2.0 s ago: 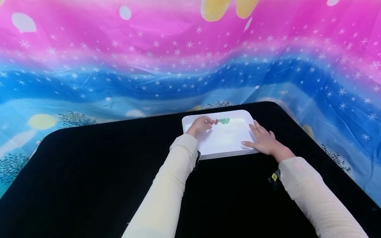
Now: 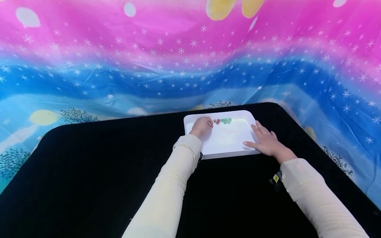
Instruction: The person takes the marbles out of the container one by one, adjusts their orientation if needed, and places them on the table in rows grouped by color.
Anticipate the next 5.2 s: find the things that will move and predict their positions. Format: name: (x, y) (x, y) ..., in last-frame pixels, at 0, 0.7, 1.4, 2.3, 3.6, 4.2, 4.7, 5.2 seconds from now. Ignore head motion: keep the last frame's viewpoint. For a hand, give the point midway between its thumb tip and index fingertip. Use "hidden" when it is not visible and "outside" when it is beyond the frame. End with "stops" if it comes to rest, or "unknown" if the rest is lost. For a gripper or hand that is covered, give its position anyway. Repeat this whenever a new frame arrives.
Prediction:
red glass marble: (211, 124) (210, 123) (209, 121) (194, 119) (178, 123) (173, 126) (169, 127) (166, 132)
left hand: (213, 127) (213, 127) (213, 123) (198, 120) (182, 123) (176, 127) (172, 128) (170, 132)

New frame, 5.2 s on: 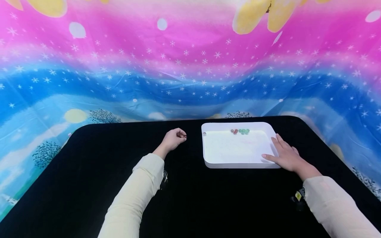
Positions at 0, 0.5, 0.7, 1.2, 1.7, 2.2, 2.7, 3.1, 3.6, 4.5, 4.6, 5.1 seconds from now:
left hand: (188, 138) (187, 140) (186, 140) (184, 141) (184, 143) (184, 143) (185, 143) (184, 142) (184, 141) (189, 135) (189, 135) (193, 132)

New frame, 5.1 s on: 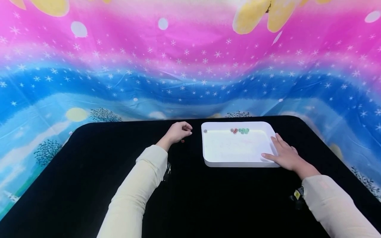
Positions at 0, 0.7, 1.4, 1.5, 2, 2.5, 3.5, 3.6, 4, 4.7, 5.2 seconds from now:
left hand: (193, 131) (202, 129) (210, 128) (211, 129) (216, 129) (222, 130) (235, 129) (237, 129) (240, 128) (238, 131) (238, 133)

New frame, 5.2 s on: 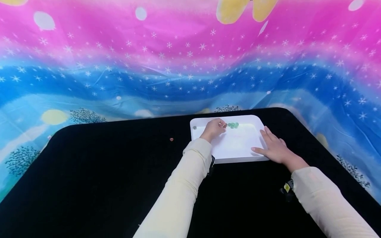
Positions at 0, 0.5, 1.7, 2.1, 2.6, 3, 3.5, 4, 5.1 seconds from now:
red glass marble: hidden (224, 127) (223, 127) (222, 127) (222, 128) (222, 128) (224, 128) (223, 127) (206, 133)
left hand: (228, 128) (229, 130) (227, 130) (226, 129) (225, 131) (226, 131) (226, 131) (228, 129) (210, 135)

